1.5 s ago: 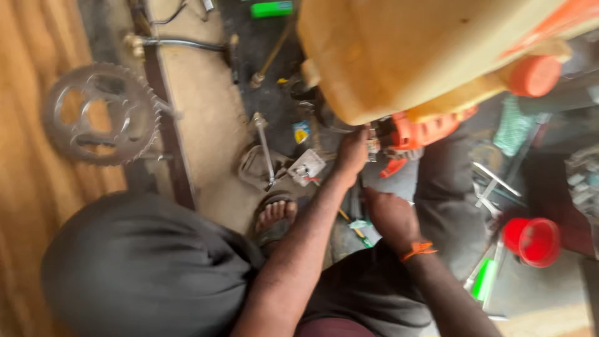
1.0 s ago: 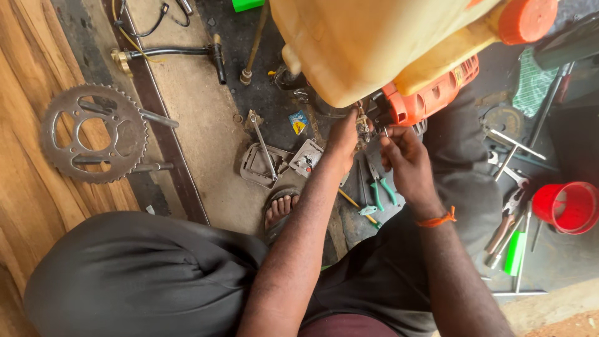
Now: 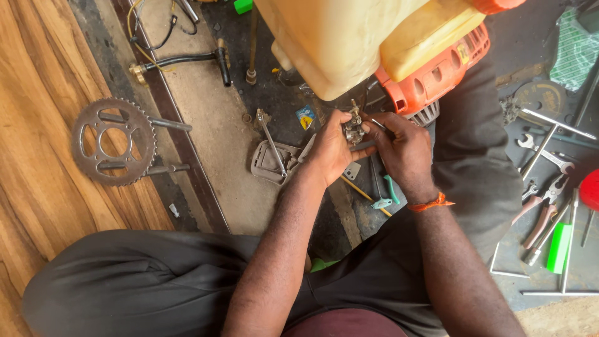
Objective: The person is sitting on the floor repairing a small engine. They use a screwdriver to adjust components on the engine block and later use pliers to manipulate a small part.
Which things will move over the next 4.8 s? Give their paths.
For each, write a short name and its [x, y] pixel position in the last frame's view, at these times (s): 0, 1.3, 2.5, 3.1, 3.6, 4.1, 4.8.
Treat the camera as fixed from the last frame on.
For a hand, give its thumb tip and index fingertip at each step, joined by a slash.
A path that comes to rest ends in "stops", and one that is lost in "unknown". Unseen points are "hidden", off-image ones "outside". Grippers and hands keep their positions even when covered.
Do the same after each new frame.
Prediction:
left hand: [348, 114]/[361, 117] [347, 116]/[353, 116] [353, 117]/[356, 127] [361, 124]/[363, 121] [352, 125]/[358, 122] [352, 127]/[360, 126] [356, 121]/[367, 118]
right hand: [364, 127]/[367, 117] [379, 132]/[375, 119] [369, 126]/[365, 127] [373, 130]/[374, 124] [366, 136]/[372, 121] [361, 141]/[368, 133] [379, 144]/[383, 138]

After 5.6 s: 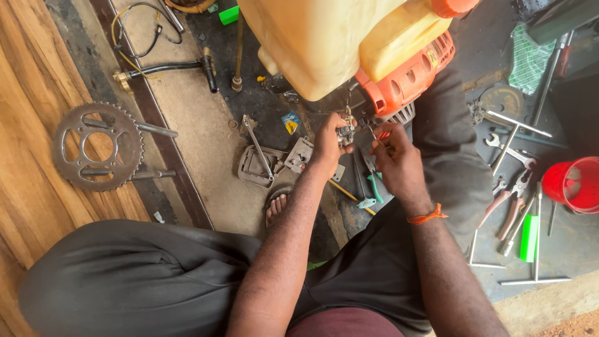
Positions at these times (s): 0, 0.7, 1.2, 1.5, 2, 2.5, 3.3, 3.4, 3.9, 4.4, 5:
dark green-handled screwdriver: [377, 139] [416, 143] [431, 125] [427, 117] [371, 96] [365, 95] [363, 112] [366, 108] [383, 168] [388, 106] [376, 106]
left hand: [342, 121]/[349, 118] [341, 120]/[350, 125] [337, 119]/[350, 125] [340, 118]/[344, 126] [342, 121]/[351, 123] [342, 121]/[350, 122] [338, 120]/[346, 132] [337, 120]/[345, 131] [337, 116]/[344, 131] [339, 120]/[349, 128] [340, 117]/[350, 124]
right hand: [377, 147]/[379, 135] [407, 146]/[402, 124] [420, 127]/[420, 117] [419, 112]/[411, 104] [387, 72]/[378, 103] [373, 79]/[369, 103] [370, 89]/[365, 120] [374, 89]/[367, 121] [387, 146]/[386, 173] [397, 86]/[388, 115] [386, 86]/[378, 115]

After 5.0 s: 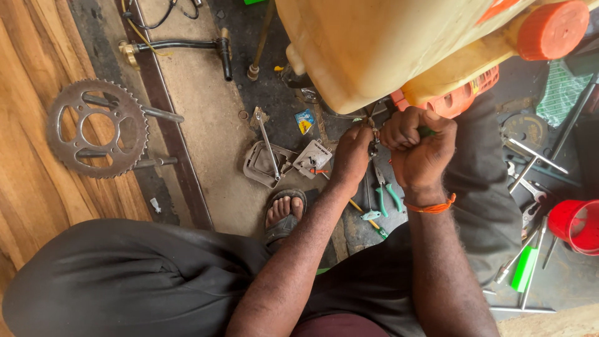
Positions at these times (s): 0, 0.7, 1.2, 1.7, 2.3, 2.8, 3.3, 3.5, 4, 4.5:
small metal carburetor: [373, 142] [373, 141] [371, 143] [369, 144] [365, 141] [363, 143] [362, 138] [363, 139] [363, 137] [366, 130]
dark green-handled screwdriver: [419, 132] [400, 125] hidden hidden hidden [391, 129] [380, 126] [376, 124] hidden hidden
left hand: [368, 130]/[376, 138] [369, 135]/[368, 150] [368, 139]/[383, 143] [363, 138]/[367, 139] [362, 143]/[363, 145] [352, 145]/[357, 143] [352, 141]/[355, 143] [353, 141]/[354, 142] [352, 136]/[353, 144] [357, 134]/[358, 138]
right hand: [437, 113]/[418, 141] [411, 101]/[404, 134] [408, 98]/[395, 126] [406, 96]/[384, 117] [402, 110]/[386, 129] [425, 110]/[396, 122] [415, 109]/[386, 120] [412, 102]/[384, 116] [407, 92]/[387, 110] [395, 93]/[379, 116]

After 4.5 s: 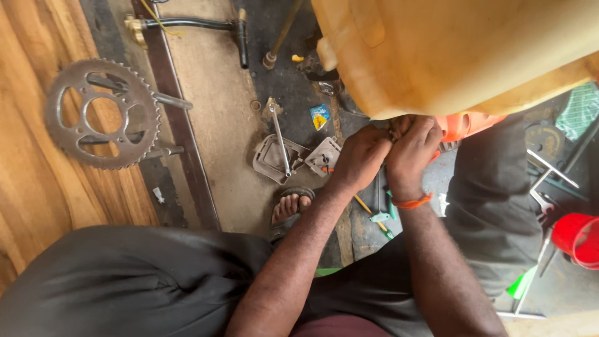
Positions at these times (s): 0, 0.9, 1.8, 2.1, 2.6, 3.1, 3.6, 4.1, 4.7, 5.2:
small metal carburetor: [390, 138] [371, 155] [373, 154] [373, 155] [373, 151] [370, 151] [374, 151] [383, 153] [383, 159] [380, 161]
dark green-handled screwdriver: hidden [433, 167] hidden hidden hidden [454, 145] [442, 147] [439, 142] [436, 137] [433, 131]
left hand: [381, 141]/[381, 145] [372, 143]/[381, 145] [369, 141]/[382, 146] [371, 142]/[384, 145] [368, 141]/[380, 141] [369, 138]/[380, 139] [369, 136]/[381, 144] [378, 140]/[382, 150] [375, 150]/[379, 150] [374, 157]/[375, 160]
right hand: [431, 104]/[410, 125] [452, 137]/[433, 157] [396, 126]/[382, 130] [393, 126]/[385, 132] [393, 126]/[381, 131] [477, 130]/[457, 154] [458, 132]/[440, 156] [466, 115]/[434, 155] [450, 115]/[430, 148] [449, 111]/[430, 146]

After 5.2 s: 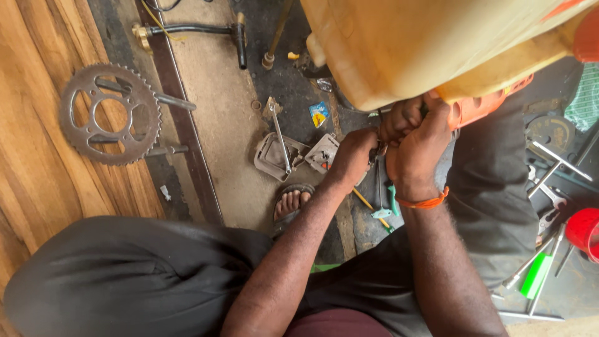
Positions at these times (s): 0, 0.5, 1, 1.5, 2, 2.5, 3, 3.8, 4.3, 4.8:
small metal carburetor: [379, 149] [379, 148] [381, 146] [379, 143] [375, 144] [369, 149] [371, 146] [367, 144] [368, 145] [363, 146]
dark green-handled screwdriver: [422, 111] [415, 116] [408, 121] [402, 125] [465, 164] [442, 145] [430, 136] [426, 134] [429, 134] [403, 140]
left hand: [373, 145]/[375, 148] [372, 139]/[375, 143] [371, 138]/[373, 143] [377, 128]/[371, 142] [379, 132]/[365, 147] [381, 140]/[360, 149] [387, 133]/[368, 144] [379, 130]/[364, 141] [380, 132]/[363, 138] [375, 134]/[363, 138]
right hand: [436, 90]/[420, 126] [437, 87]/[417, 120] [426, 90]/[410, 112] [426, 100]/[404, 107] [474, 170]/[465, 159] [459, 155]/[460, 143] [448, 142]/[450, 124] [449, 139]/[454, 118] [448, 137]/[457, 114] [431, 151]/[429, 142]

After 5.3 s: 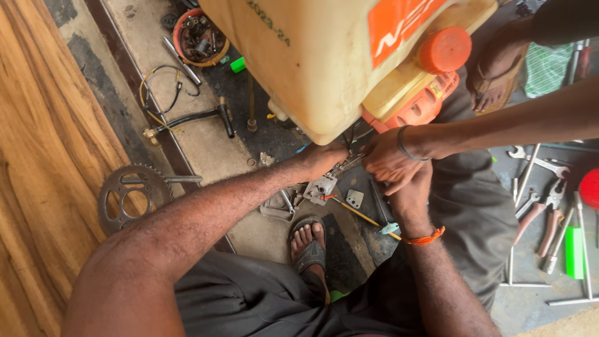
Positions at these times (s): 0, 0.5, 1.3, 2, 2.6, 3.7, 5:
pink-handled pliers: [548, 207] [548, 207] [540, 197] [502, 195] [458, 192] [438, 182] [444, 180]
left hand: [341, 160]/[338, 160] [334, 153]/[334, 165] [328, 165]/[336, 161] [332, 160]/[332, 163] [330, 164]/[334, 158] [324, 173]/[325, 167] [333, 173]/[329, 168]
right hand: [385, 157]/[386, 146] [426, 157]/[421, 150] [531, 202]/[538, 216] [574, 259]/[567, 236] [438, 205]/[444, 206] [389, 168]/[378, 170] [371, 190]/[381, 182]

